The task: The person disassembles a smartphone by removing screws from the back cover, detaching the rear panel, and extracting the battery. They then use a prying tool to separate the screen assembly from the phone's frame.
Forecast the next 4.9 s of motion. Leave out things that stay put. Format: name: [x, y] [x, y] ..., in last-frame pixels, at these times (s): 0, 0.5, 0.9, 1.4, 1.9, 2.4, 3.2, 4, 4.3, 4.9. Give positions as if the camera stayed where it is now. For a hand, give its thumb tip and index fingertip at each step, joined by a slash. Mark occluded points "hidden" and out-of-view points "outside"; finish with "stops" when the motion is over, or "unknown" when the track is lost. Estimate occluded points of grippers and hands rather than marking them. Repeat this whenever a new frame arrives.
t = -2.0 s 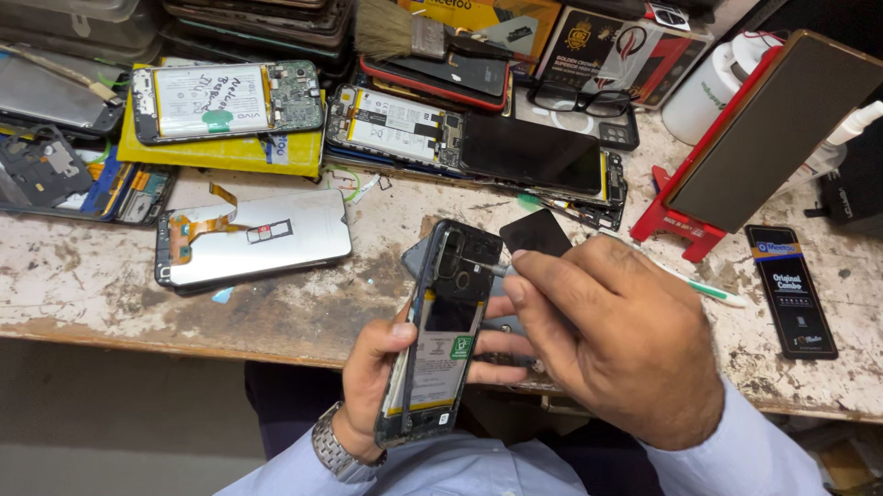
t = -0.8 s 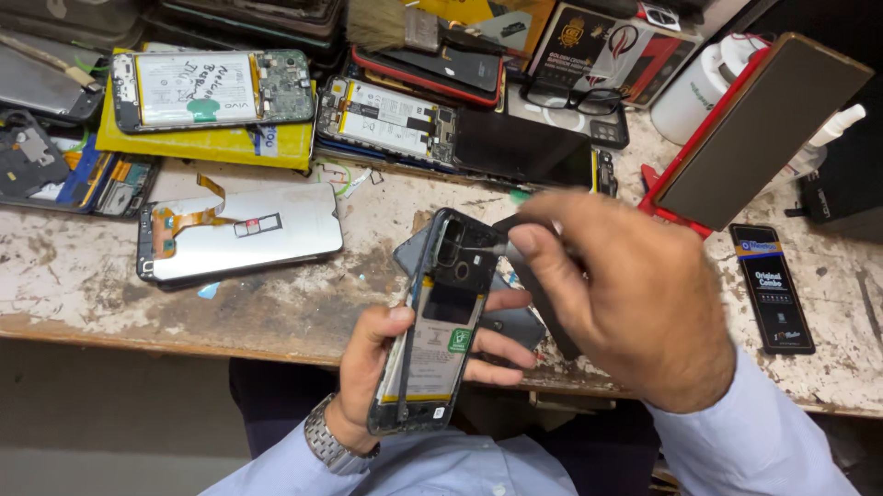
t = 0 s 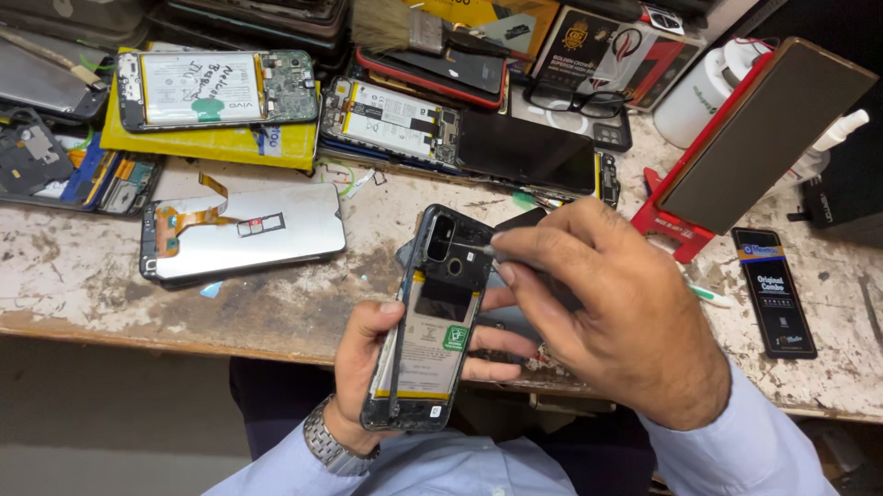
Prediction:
opened Oppo smartphone: [428, 320] [434, 324] [430, 322] [431, 319] [428, 321] [428, 320] [490, 273] [556, 244] [553, 241] [565, 246]
precision screwdriver: [494, 251] [530, 258] [518, 251] [522, 251] [520, 253] [526, 255] [575, 269] [611, 254] stops
black plastic phone midframe: [441, 291] [448, 296] [443, 293] [444, 292] [441, 293] [442, 292] [507, 258] hidden hidden hidden
left hand: [395, 297]/[497, 275] [404, 307]/[502, 277] [400, 299]/[499, 272] [400, 298]/[499, 271] [398, 300]/[498, 271] [396, 300]/[499, 273] [506, 325]/[472, 170] [576, 297]/[512, 155] [565, 297]/[513, 159] [533, 287]/[546, 185]
right hand: [517, 275]/[508, 245] [505, 256]/[518, 202] [516, 268]/[517, 231] [526, 271]/[520, 223] [523, 271]/[518, 234] [531, 279]/[531, 247] [575, 278]/[587, 259] [636, 239]/[627, 191] [635, 237]/[626, 191] [654, 271]/[646, 215]

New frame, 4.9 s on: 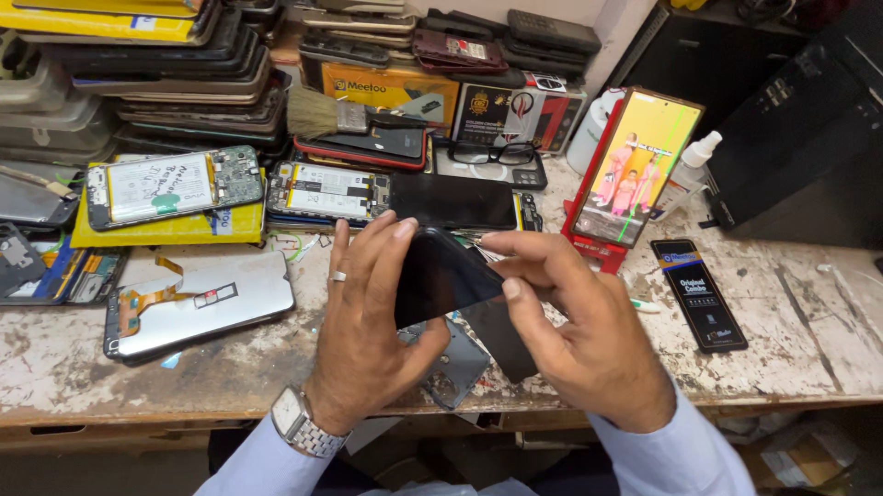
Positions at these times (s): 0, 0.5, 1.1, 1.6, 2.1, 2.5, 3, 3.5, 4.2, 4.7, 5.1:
opened Oppo smartphone: [441, 276] [464, 290] [414, 252] [376, 299] [373, 306] [364, 306] [345, 302] [315, 303] [311, 317] stops
precision screwdriver: [510, 279] [510, 279] [510, 279] [510, 279] [510, 279] [510, 279] [510, 279] [500, 274] [504, 275] [477, 305] [441, 337]
black plastic phone midframe: hidden hidden [434, 259] [400, 311] [400, 318] [393, 317] [373, 314] [348, 316] [342, 329] stops
yellow-edged Oppo battery: hidden hidden hidden [359, 280] [357, 289] [348, 288] [326, 287] [302, 297] [303, 314] [309, 312] [317, 313]
left hand: [439, 316]/[406, 229] [436, 326]/[453, 256] [431, 290]/[272, 191] [411, 320]/[384, 232] [426, 364]/[371, 230] [415, 372]/[374, 228] [383, 371]/[365, 231] [360, 375]/[333, 241] [352, 384]/[336, 262] [361, 381]/[339, 263] [369, 381]/[343, 266]
right hand: [510, 285]/[494, 241] [507, 294]/[482, 235] [555, 316]/[562, 287] [468, 366]/[484, 359] [469, 374]/[498, 377] [459, 374]/[487, 384] [432, 382]/[459, 381] [517, 288]/[517, 278] [505, 284]/[518, 268] [491, 307]/[487, 288] [458, 339]/[448, 320]

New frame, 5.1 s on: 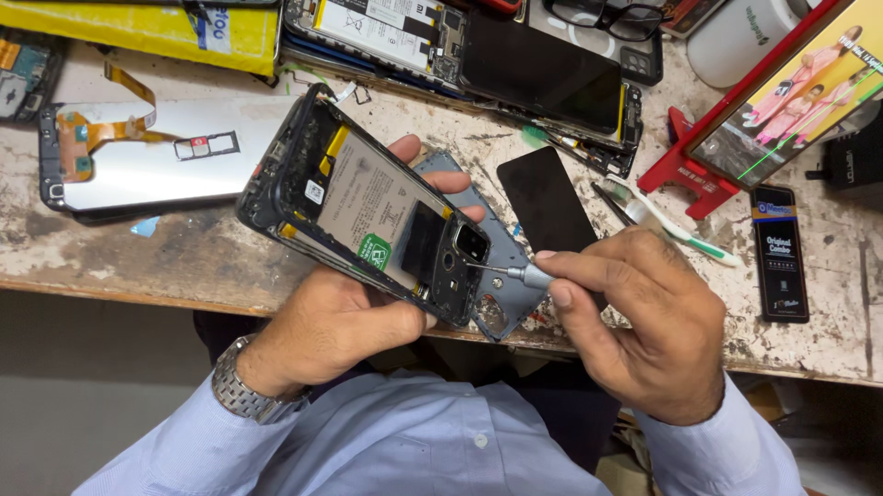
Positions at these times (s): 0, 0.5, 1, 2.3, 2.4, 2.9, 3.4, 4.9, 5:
opened Oppo smartphone: [362, 209] [362, 208] [358, 208] [348, 204] [347, 209] [347, 205] [347, 204] [340, 212] [339, 214]
precision screwdriver: [538, 277] [522, 267] [504, 255] [520, 254] [524, 254] stops
yellow-edged Oppo battery: [364, 204] [373, 205] [369, 204] [354, 203] [352, 204] [351, 203] [349, 201] [342, 207] [340, 209]
left hand: [427, 312]/[408, 139] [414, 311]/[406, 144] [407, 307]/[399, 147] [409, 306]/[392, 146] [407, 307]/[398, 144] [413, 306]/[395, 142] [408, 305]/[393, 141] [399, 306]/[387, 142] [398, 307]/[385, 145]
right hand: [554, 281]/[551, 256] [524, 272]/[525, 250] [510, 256]/[510, 242] [517, 255]/[524, 233] [517, 268]/[529, 218] [518, 275]/[527, 231] [524, 258]/[527, 231] [513, 258]/[528, 230] [513, 263]/[537, 226]

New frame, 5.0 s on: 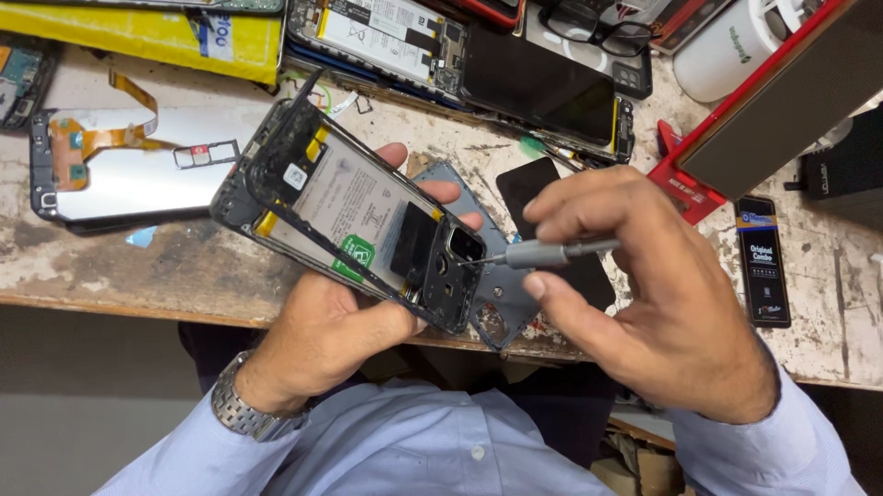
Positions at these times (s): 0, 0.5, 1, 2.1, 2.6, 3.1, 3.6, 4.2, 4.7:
opened Oppo smartphone: [348, 218] [351, 212] [349, 209] [396, 277] [434, 300] [433, 255] [454, 257] [443, 256] [435, 260]
precision screwdriver: [541, 254] [550, 264] [563, 257] [574, 249] [579, 283] [589, 237] [643, 211] stops
black plastic phone midframe: [402, 237] [412, 233] [416, 234] [463, 316] [498, 334] [516, 308] [535, 303] [522, 297] [512, 299]
yellow-edged Oppo battery: [349, 212] [344, 207] [341, 203] [382, 264] [424, 277] [420, 242] [448, 255] [437, 254] [435, 260]
left hand: [407, 311]/[393, 149] [419, 304]/[392, 143] [425, 297]/[387, 143] [457, 377]/[430, 218] [473, 385]/[479, 252] [494, 362]/[491, 178] [522, 367]/[514, 184] [514, 348]/[500, 189] [506, 343]/[493, 199]
right hand: [526, 267]/[549, 230] [535, 268]/[541, 224] [522, 296]/[541, 222] [562, 272]/[579, 251] [570, 306]/[580, 282] [573, 243]/[597, 229] [552, 296]/[550, 268] [543, 288]/[546, 267] [536, 295]/[551, 280]

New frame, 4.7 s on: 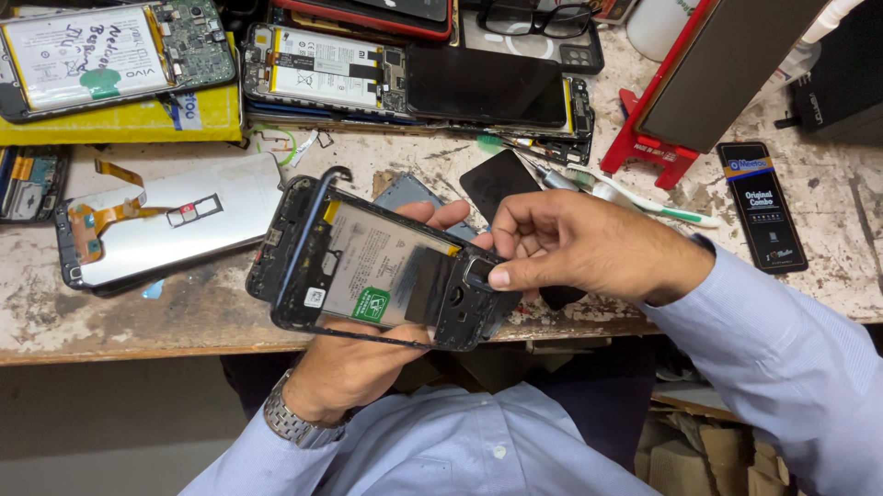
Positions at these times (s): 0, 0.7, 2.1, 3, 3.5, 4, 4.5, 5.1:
opened Oppo smartphone: [375, 265] [357, 246] [298, 262] [452, 310] [446, 300] [422, 291] [428, 301] [418, 283]
black plastic phone midframe: [421, 282] [385, 255] [384, 198] stops
yellow-edged Oppo battery: [375, 265] [342, 235] [282, 264] [454, 338] [446, 330] [424, 315] [430, 333] [427, 310]
left hand: [443, 326]/[426, 205] [408, 316]/[399, 213] [390, 315]/[318, 161] [364, 273]/[495, 282] [365, 271]/[485, 269] [344, 258]/[436, 244] [348, 280]/[464, 263] [338, 268]/[451, 246]
right hand: [493, 284]/[509, 269] [496, 240]/[489, 236] [510, 249]/[478, 225] [483, 225]/[465, 203] [477, 247]/[488, 186] [451, 327]/[448, 298] [465, 279]/[475, 252] [457, 290]/[494, 266]

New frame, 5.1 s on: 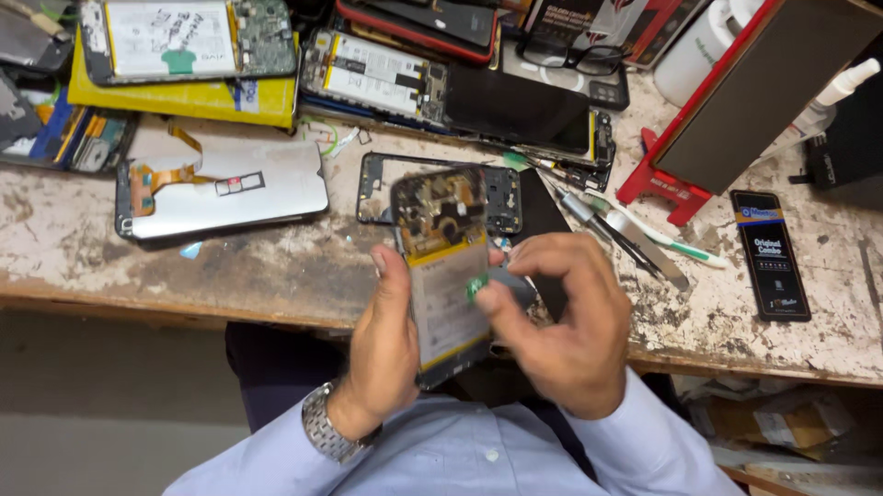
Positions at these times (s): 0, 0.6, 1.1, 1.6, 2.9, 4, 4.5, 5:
opened Oppo smartphone: [444, 276] [432, 267] [407, 254] [457, 366] [449, 339] [384, 307] [362, 314] [370, 303]
yellow-edged Oppo battery: [450, 302] [442, 303] [435, 283] [489, 350] hidden [574, 172] [386, 145] [387, 158]
left hand: [373, 252]/[477, 245] [450, 272]/[479, 251] [414, 264]/[451, 223] [420, 296]/[505, 333] [487, 288]/[502, 255] [323, 223]/[449, 217] [284, 231]/[411, 210] [280, 231]/[411, 205]
right hand: [482, 282]/[520, 262] [507, 288]/[503, 292] [457, 317]/[481, 256] [526, 320]/[503, 299] [473, 345]/[465, 333] [621, 164]/[635, 141] [416, 144]/[407, 134] [416, 201]/[405, 181]

